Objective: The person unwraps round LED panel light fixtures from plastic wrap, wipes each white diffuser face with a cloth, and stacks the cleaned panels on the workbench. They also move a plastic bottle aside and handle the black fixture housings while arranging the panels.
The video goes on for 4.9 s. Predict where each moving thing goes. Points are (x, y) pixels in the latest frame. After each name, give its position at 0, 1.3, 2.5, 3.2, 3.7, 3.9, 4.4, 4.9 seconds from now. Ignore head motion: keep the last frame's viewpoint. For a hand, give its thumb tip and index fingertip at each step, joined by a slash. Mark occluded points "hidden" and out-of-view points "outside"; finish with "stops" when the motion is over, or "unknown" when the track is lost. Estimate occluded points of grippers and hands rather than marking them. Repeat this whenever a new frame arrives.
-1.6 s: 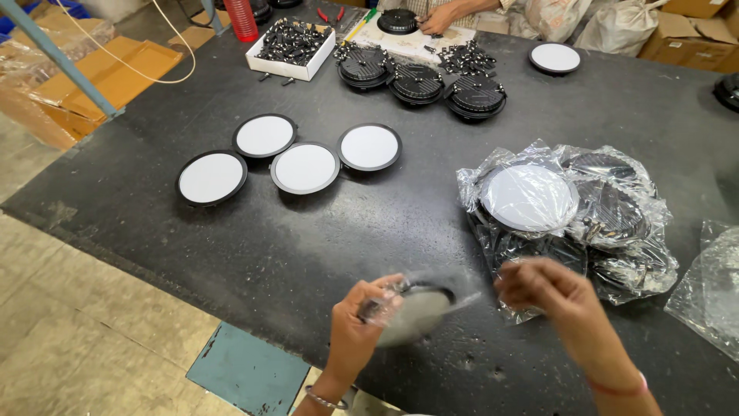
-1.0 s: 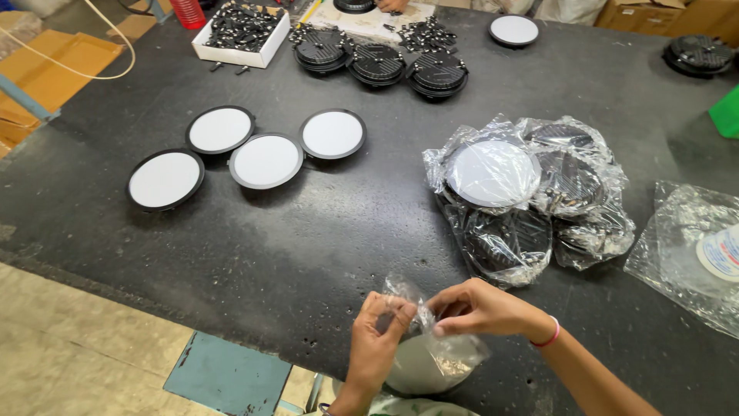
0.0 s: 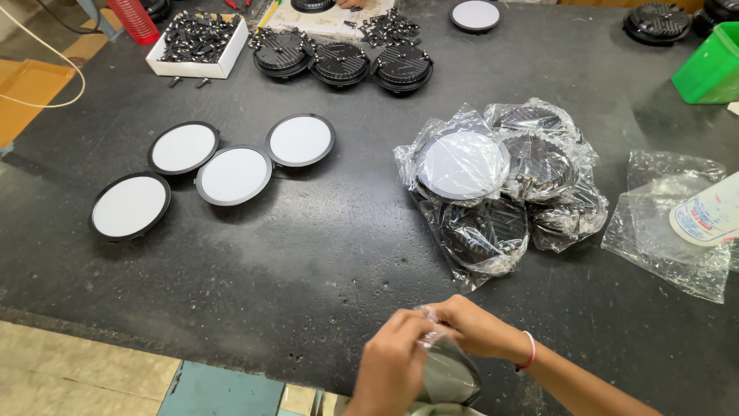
round LED panel in clear plastic wrap: (442, 372) (451, 226) (475, 152) stops
clear plastic bag: (661, 235) (661, 235) (659, 240) (589, 302) (412, 315) (351, 300) (266, 285) (221, 287)
left hand: (429, 336)/(431, 324) (352, 238)/(350, 225) (589, 264)/(598, 246) (473, 309)/(480, 303) (334, 290)/(339, 291) (280, 288)/(290, 290) (199, 272)/(206, 287) (298, 320)/(288, 303)
right hand: (425, 333)/(412, 324) (468, 264)/(455, 232) (697, 195)/outside (672, 206)/outside (469, 323)/(436, 278) (413, 289)/(407, 292) (334, 243)/(344, 257) (301, 257)/(313, 272)

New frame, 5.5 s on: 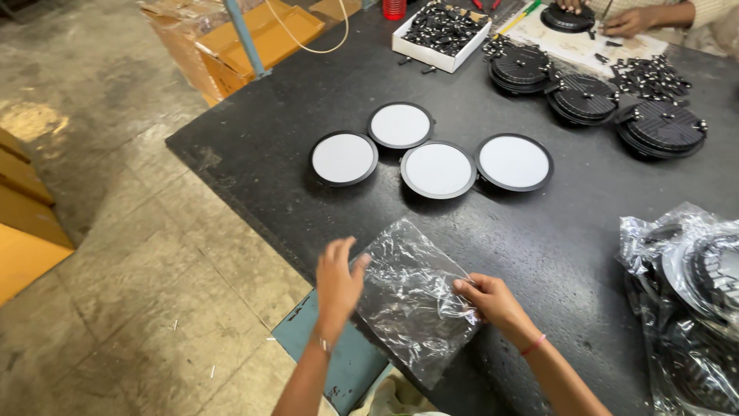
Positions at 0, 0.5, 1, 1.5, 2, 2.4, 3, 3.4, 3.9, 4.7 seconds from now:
round black LED panel with white face: (438, 170) (438, 170) (438, 170) (432, 171) (520, 243) (516, 352) (499, 352) (490, 354) (456, 327) (425, 286)
clear plastic bag: (413, 298) (402, 271) (359, 240) (386, 264) (391, 264) (388, 273) (399, 288) (400, 295) (407, 289) (419, 287)
left hand: (371, 256)/(356, 238) (350, 235)/(347, 235) (314, 220)/(303, 212) (367, 301)/(363, 279) (426, 300)/(432, 295) (423, 312)/(453, 277) (440, 321)/(471, 294) (450, 335)/(487, 300) (483, 345)/(503, 301) (442, 332)/(457, 308)
right hand: (456, 283)/(456, 296) (445, 254)/(446, 263) (410, 220)/(402, 215) (450, 202)/(439, 182) (574, 227)/(559, 229) (569, 340)/(548, 337) (543, 332)/(524, 333) (523, 329)/(504, 331) (501, 355)/(487, 337) (463, 307)/(461, 298)

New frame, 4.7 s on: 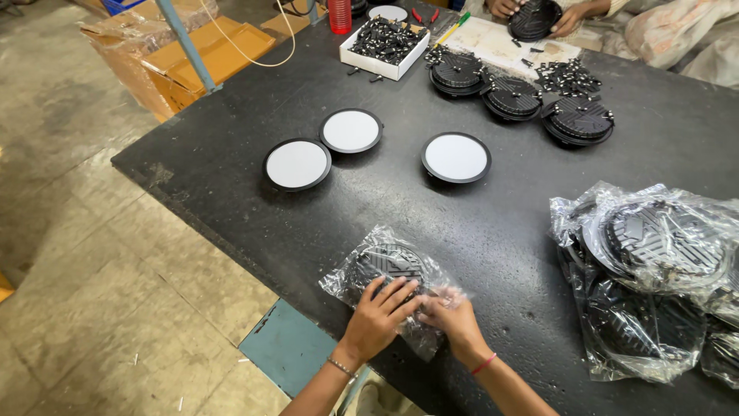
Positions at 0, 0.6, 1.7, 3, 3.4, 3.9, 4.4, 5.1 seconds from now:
round black LED panel with white face: (387, 277) (454, 369) (481, 405) (494, 405) (508, 411) outside outside outside
clear plastic bag: (383, 281) (457, 348) (498, 383) (502, 397) (515, 406) outside outside outside
left hand: (407, 320)/(418, 295) (438, 330)/(435, 314) (468, 341)/(462, 332) (459, 373)/(479, 365) (451, 384)/(454, 362) (456, 335)/(449, 289) outside/(679, 401) outside
right hand: (426, 296)/(425, 289) (474, 323)/(457, 325) (480, 371)/(492, 374) (482, 372)/(486, 373) (481, 371)/(458, 351) (616, 404)/(602, 392) outside outside

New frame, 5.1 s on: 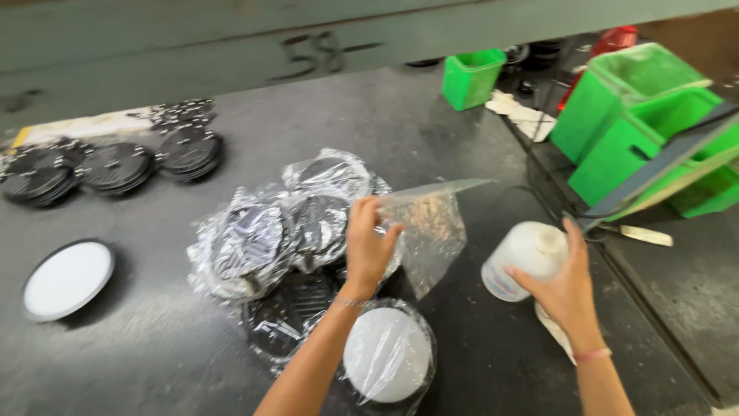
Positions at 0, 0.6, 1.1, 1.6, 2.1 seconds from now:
round black LED panel with white face: (68, 281) (68, 281) (68, 281) (68, 280) (148, 291)
clear plastic bag: (427, 231) (149, 414) outside outside outside
left hand: (401, 229)/(386, 206) outside outside outside outside
right hand: (511, 270)/(569, 218) (228, 371)/(224, 368) (197, 384)/(197, 377) (150, 286)/(132, 276) (229, 258)/(227, 255)

